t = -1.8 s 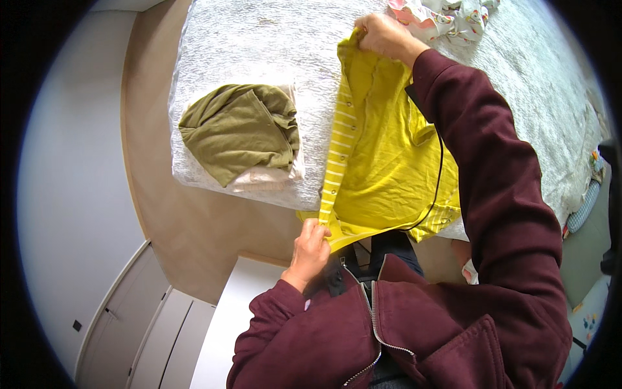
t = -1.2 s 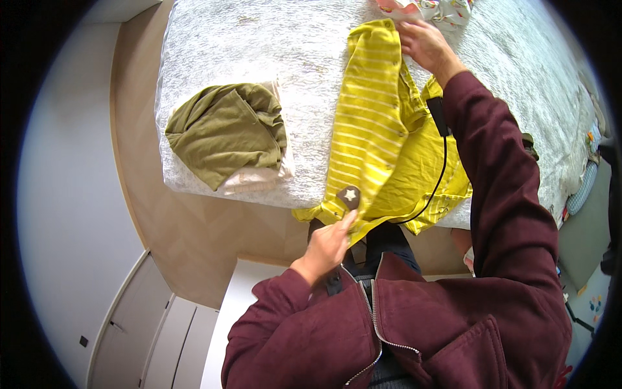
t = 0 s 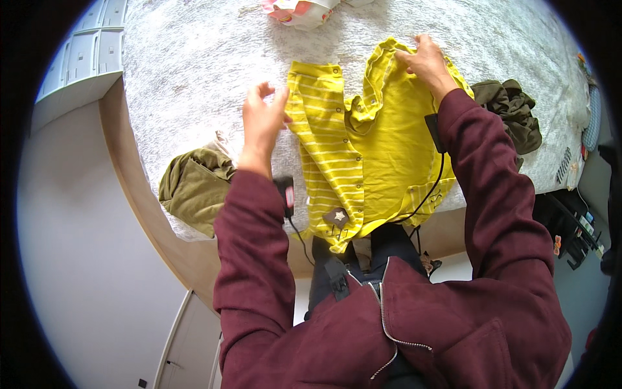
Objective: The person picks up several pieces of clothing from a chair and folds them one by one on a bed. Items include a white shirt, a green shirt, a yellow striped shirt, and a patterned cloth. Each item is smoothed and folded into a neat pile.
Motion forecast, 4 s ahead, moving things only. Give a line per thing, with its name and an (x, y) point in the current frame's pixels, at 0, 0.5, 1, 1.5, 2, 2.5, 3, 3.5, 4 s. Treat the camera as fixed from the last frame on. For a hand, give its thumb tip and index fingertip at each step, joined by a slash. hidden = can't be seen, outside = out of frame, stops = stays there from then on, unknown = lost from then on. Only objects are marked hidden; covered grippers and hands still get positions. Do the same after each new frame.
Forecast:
yellow striped baby romper: (377, 156) (370, 146) (361, 135) (360, 140) (363, 142) (361, 140) (374, 146) (397, 141) (372, 148)
left hand: (286, 89)/(272, 87) (263, 74)/(259, 69) (347, 217)/(336, 209) (356, 249)/(347, 244) (360, 240)/(355, 228) (374, 212)/(371, 206) (411, 95)/(407, 81) (429, 86)/(419, 70) (418, 101)/(426, 89)
right hand: (398, 50)/(411, 44) (403, 43)/(410, 31) (344, 151)/(351, 147) (365, 155)/(370, 149) (378, 248)/(368, 237) (394, 231)/(397, 228) (436, 140)/(439, 146) (412, 147)/(415, 137) (392, 203)/(390, 194)

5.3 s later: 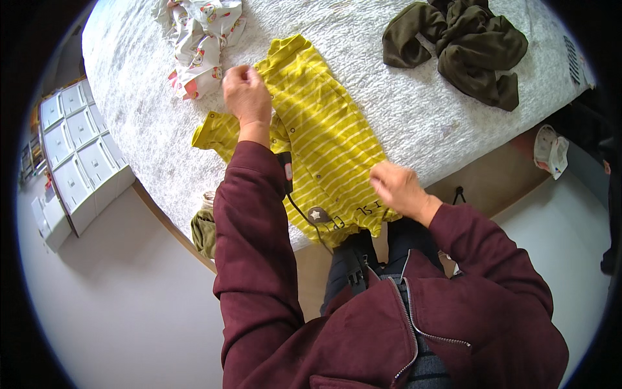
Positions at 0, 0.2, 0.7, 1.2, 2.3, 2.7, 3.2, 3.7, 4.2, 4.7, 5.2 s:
yellow striped baby romper: (311, 146) (317, 143) (327, 142) (319, 145) (329, 156) (318, 175) (311, 177) (310, 181) (312, 184) stops
left hand: (252, 71)/(248, 69) (292, 51)/(281, 46) (298, 31)/(294, 31) (306, 175)/(312, 164) (316, 244)/(307, 237) (376, 255)/(372, 241) (382, 251)/(375, 244) (374, 239)/(366, 235) (376, 265)/(371, 255) (354, 252)/(348, 250) (362, 258)/(351, 264)
right hand: (375, 183)/(375, 179) (375, 191)/(372, 185) (380, 221)/(369, 214) (410, 202)/(411, 190) (442, 213)/(444, 205) (398, 232)/(394, 217) (384, 254)/(377, 237) (381, 237)/(375, 229) (381, 250)/(385, 244) (385, 253)/(380, 250) (383, 256)/(377, 253)

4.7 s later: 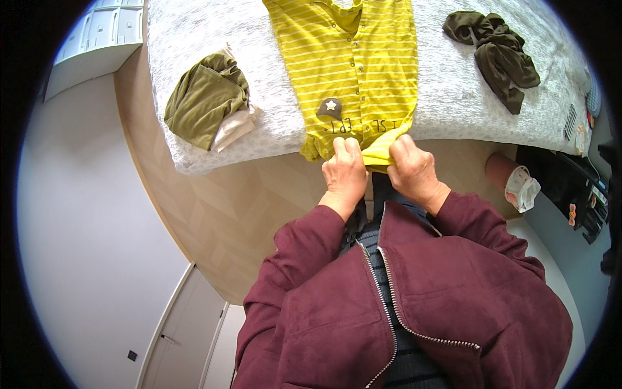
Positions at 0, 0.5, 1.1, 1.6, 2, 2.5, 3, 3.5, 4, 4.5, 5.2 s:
yellow striped baby romper: (357, 68) (355, 67) (353, 68) (355, 76) (364, 74) (361, 76) (353, 79) (343, 82) (344, 79) (347, 70) (345, 77)
left hand: (354, 160)/(352, 152) (362, 169)/(349, 169) (345, 175)/(345, 165) (314, 163)/(306, 156) (313, 162)/(305, 152) (306, 164)/(302, 165) (278, 175)/(276, 165) (294, 197)/(294, 177) (320, 204)/(314, 194) (294, 182)/(286, 181) (303, 171)/(303, 163)
right hand: (396, 161)/(396, 152) (394, 163)/(391, 155) (398, 157)/(394, 152) (371, 141)/(359, 127) (411, 143)/(408, 130) (418, 124)/(426, 116) (362, 158)/(349, 142) (314, 189)/(302, 176) (320, 185)/(328, 173) (331, 163)/(334, 158) (340, 180)/(335, 175)

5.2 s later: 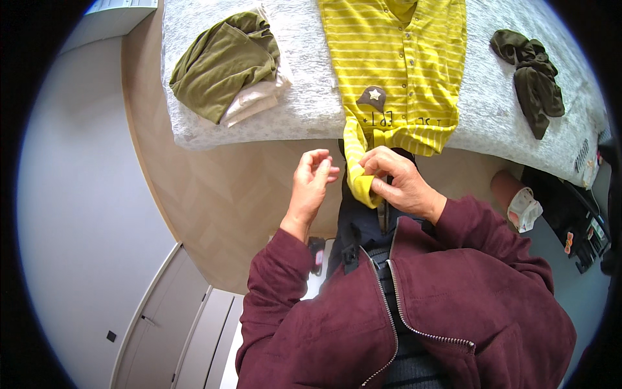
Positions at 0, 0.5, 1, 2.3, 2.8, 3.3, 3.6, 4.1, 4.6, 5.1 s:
yellow striped baby romper: (398, 66) (400, 66) (397, 66) (397, 66) (400, 66) (399, 67) (394, 69) (394, 65) (395, 75) (392, 35)
left hand: (329, 161)/(329, 153) (366, 137)/(370, 119) (368, 137)/(373, 124) (362, 160)/(370, 144) (367, 156)/(371, 142) (370, 160)/(372, 143) (354, 146)/(336, 137) (352, 155)/(343, 153) (348, 137)/(340, 121) (315, 39)/(293, 46)
right hand: (374, 179)/(369, 172) (442, 134)/(434, 130) (448, 141)/(453, 140) (428, 161)/(431, 144) (410, 165)/(409, 161) (434, 146)/(436, 138) (435, 150)/(448, 143) (433, 157)/(435, 151) (458, 138)/(456, 123) (460, 46)/(462, 42)

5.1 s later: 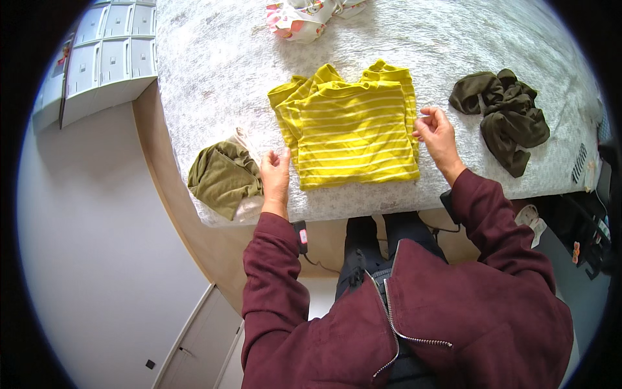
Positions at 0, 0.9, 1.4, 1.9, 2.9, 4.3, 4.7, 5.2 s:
yellow striped baby romper: (350, 128) (344, 129) (341, 121) (354, 159) (247, 77) (256, 79) stops
white patterned garment with pink cuffs: (303, 18) (303, 18) (303, 18) (303, 18) (303, 18) (390, 158) (385, 157) (370, 169)
left hand: (287, 148)/(275, 148) (308, 115)/(307, 104) (285, 132)/(290, 123) (308, 165)/(282, 156) (192, 81)/(170, 72) (351, 214)/(351, 205) (353, 185)/(342, 172) (304, 175)/(311, 170)
right hand: (414, 121)/(418, 112) (375, 106)/(373, 95) (405, 134)/(400, 121) (403, 159)/(425, 135) (310, 78)/(321, 66) (370, 211)/(371, 207) (408, 160)/(409, 141) (487, 239)/(490, 240)

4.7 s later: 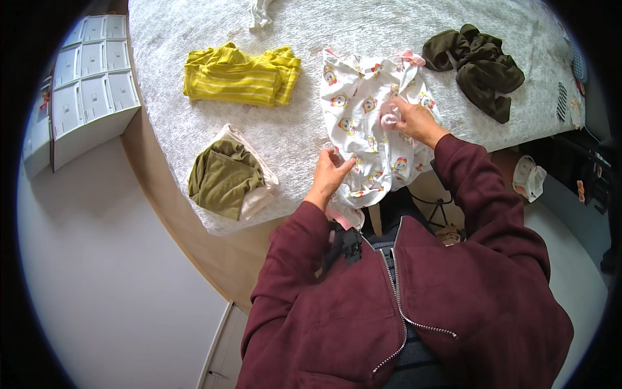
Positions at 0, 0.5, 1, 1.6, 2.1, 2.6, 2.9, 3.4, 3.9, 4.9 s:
white patterned garment with pink cuffs: (374, 126) (363, 141) (352, 145) (370, 160) (354, 148) (346, 134) (355, 133) (342, 141) (337, 165) (321, 178)
left hand: (350, 162)/(336, 152) (301, 161)/(306, 155) (250, 144)/(252, 138) (446, 215)/(450, 196) (426, 185)/(420, 171) (384, 171)/(377, 168) (328, 176)/(325, 168) (240, 235)/(244, 237) (382, 199)/(375, 187) (369, 228)/(357, 228)
right hand: (396, 125)/(393, 107) (491, 190)/(494, 189) (507, 173)/(510, 167) (459, 208)/(460, 194) (445, 180)/(452, 175) (423, 175)/(429, 173) (405, 112)/(405, 102) (394, 84)/(397, 80) (392, 186)/(391, 184) (376, 202)/(380, 196)

